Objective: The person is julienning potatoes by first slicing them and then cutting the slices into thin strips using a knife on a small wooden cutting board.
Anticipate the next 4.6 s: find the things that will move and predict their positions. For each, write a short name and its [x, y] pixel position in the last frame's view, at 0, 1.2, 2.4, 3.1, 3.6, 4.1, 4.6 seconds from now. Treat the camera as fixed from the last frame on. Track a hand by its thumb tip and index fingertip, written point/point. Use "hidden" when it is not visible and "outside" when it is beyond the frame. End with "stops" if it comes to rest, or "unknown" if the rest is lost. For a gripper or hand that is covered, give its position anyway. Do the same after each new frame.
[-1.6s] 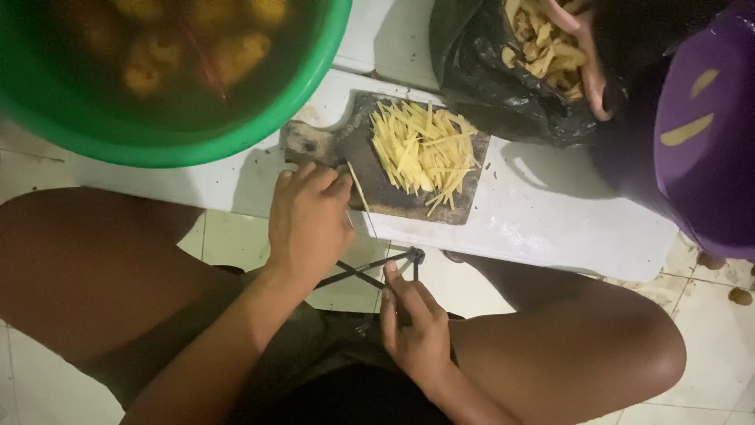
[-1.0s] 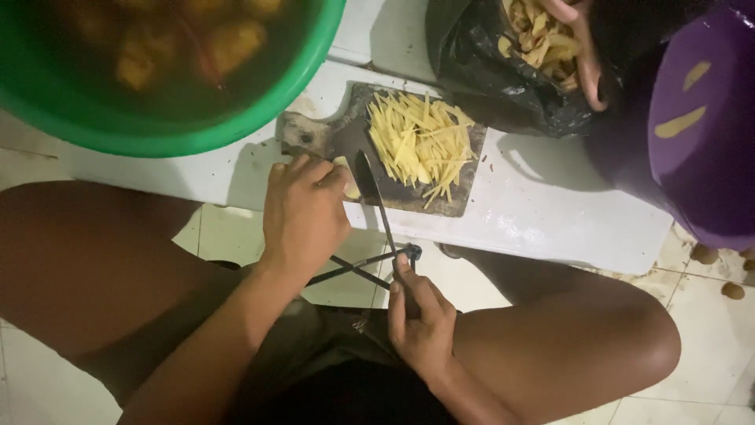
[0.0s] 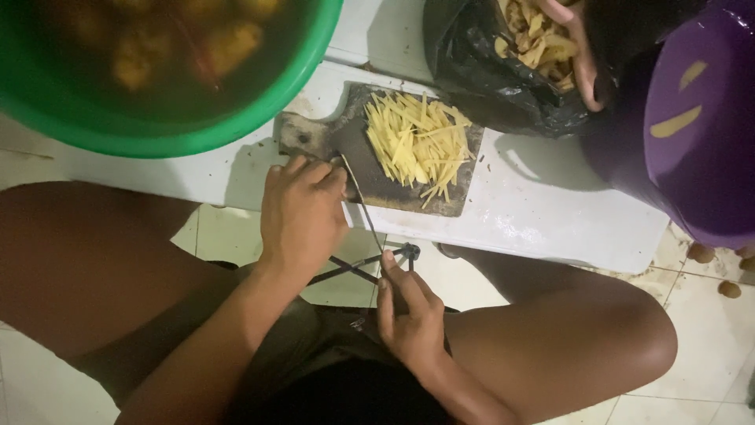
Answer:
kitchen knife with dark handle: [373, 231] [371, 233] [370, 235] [369, 233] [367, 232] [388, 232] [411, 221]
left hand: [326, 204]/[339, 181] [325, 206]/[342, 177] [323, 207]/[333, 187] [328, 193]/[332, 190] [323, 187]/[326, 191] [329, 186]/[331, 186] [378, 202]/[373, 176]
right hand: [384, 283]/[386, 254] [382, 288]/[384, 258] [379, 290]/[383, 259] [382, 291]/[384, 260] [380, 286]/[379, 258] [396, 287]/[398, 261] [428, 270]/[421, 258]

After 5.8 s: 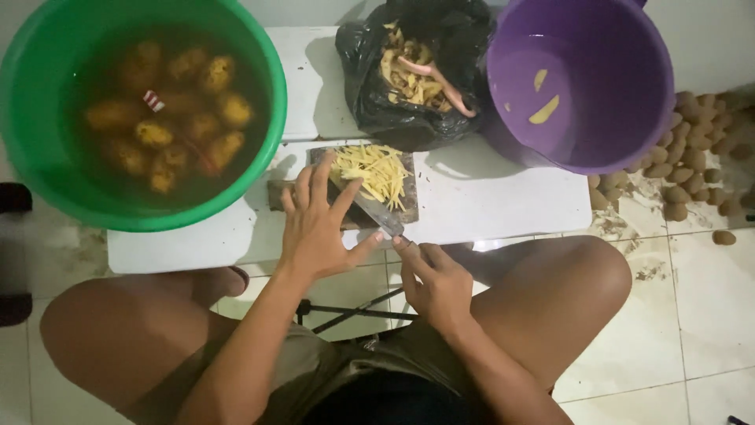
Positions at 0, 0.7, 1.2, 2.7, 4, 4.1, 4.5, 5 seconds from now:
kitchen knife with dark handle: [387, 224] [391, 229] [431, 230] [427, 214] [431, 215] [429, 215] [427, 219] [416, 213]
thin potato slice: hidden hidden hidden [322, 221] [324, 217] [325, 214] [332, 208] [331, 205]
left hand: [381, 234]/[358, 185] [375, 221]/[363, 183] [360, 208]/[347, 174] [318, 228]/[325, 199] [328, 221]/[327, 215] [329, 217]/[333, 210] [331, 213]/[342, 191] [327, 215]/[322, 204]
right hand: [412, 258]/[394, 245] [412, 264]/[399, 249] [455, 272]/[451, 244] [440, 240]/[436, 217] [443, 238]/[438, 212] [445, 239]/[439, 215] [442, 244]/[435, 220] [436, 252]/[429, 225]

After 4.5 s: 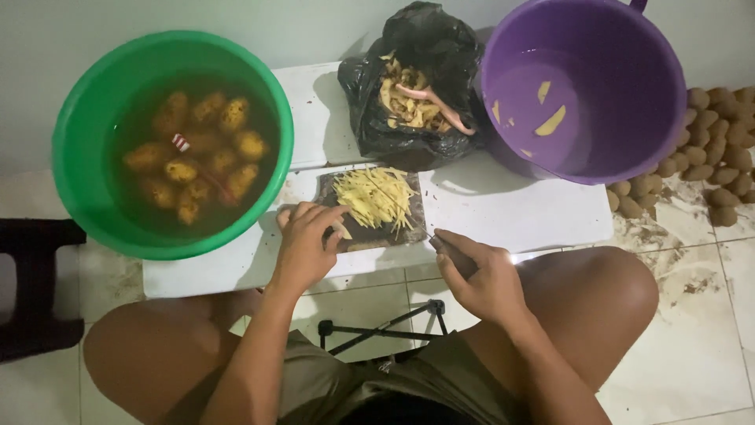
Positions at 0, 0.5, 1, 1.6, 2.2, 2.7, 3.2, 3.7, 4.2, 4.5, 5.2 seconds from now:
kitchen knife with dark handle: [429, 236] [419, 230] [358, 255] [359, 256] [360, 254] [361, 254] [360, 254] [359, 253] [363, 253] [360, 257] [367, 256]
left hand: [339, 234]/[349, 212] [336, 236]/[331, 226] stops
right hand: [445, 260]/[438, 237] [440, 269]/[433, 242] [378, 298]/[369, 267] [376, 297]/[368, 266] [379, 297]/[370, 265] [384, 296]/[372, 266] [382, 296]/[371, 265] [380, 293]/[369, 263] [385, 297]/[377, 266] [382, 300]/[372, 269] [388, 301]/[378, 268]

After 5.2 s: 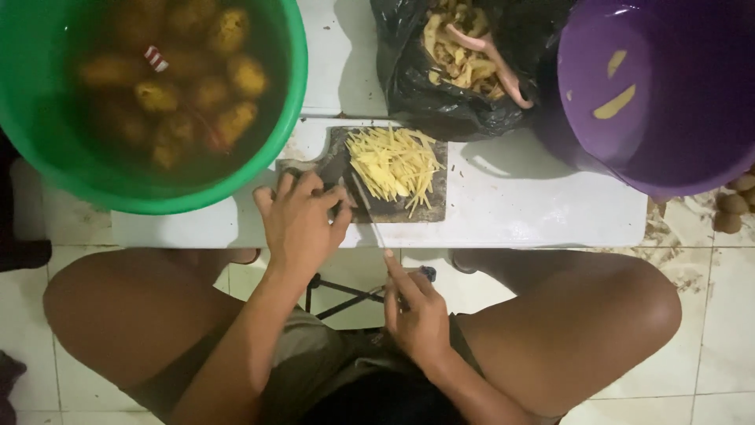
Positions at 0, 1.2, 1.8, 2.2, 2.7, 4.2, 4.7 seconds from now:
left hand: [341, 202]/[345, 200] [339, 204]/[341, 201] [338, 200]/[341, 208] [335, 203]/[344, 205] [340, 202]/[339, 175] [335, 198]/[337, 201] [334, 197]/[336, 201]

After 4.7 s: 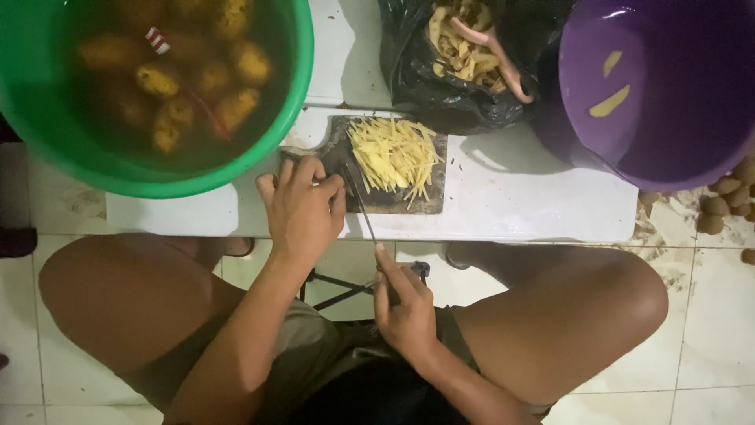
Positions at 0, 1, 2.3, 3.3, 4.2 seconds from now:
kitchen knife with dark handle: [370, 229] [365, 227] [363, 227] [383, 223] [388, 227]
left hand: [336, 187]/[338, 191] [336, 191]/[338, 187] [335, 193]/[337, 191] [330, 211]/[355, 177] [345, 227]/[361, 189]
right hand: [383, 278]/[382, 247] [376, 276]/[375, 245] [373, 275]/[373, 243] [408, 271]/[392, 254] [407, 269]/[393, 254]

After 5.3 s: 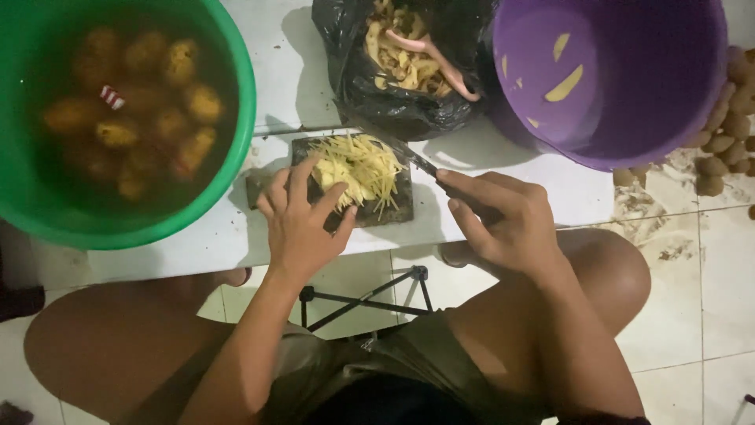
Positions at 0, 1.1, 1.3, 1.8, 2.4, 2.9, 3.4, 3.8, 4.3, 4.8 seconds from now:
kitchen knife with dark handle: [421, 164] [406, 166] [405, 166] [405, 166] [412, 162] [427, 166] [329, 232] [348, 230] [354, 229] [347, 235]
small round potato slice: hidden hidden hidden hidden [335, 202] [293, 194] [271, 213] [277, 217] [273, 202] [273, 201]
left hand: [352, 207]/[343, 194] [353, 197]/[343, 182] [352, 199]/[342, 182] [355, 195]/[342, 181] [347, 193]/[341, 201] [288, 197]/[289, 184] [264, 214]/[268, 208] [267, 217]/[273, 209] [269, 211]/[267, 204] [268, 209]/[266, 198]
right hand: [457, 200]/[441, 176] [445, 202]/[427, 184] [442, 203]/[427, 184] [442, 200]/[428, 181] [447, 199]/[435, 178] [449, 197]/[441, 169] [347, 270]/[346, 241] [360, 269]/[361, 244] [372, 271]/[369, 244] [362, 277]/[360, 250]

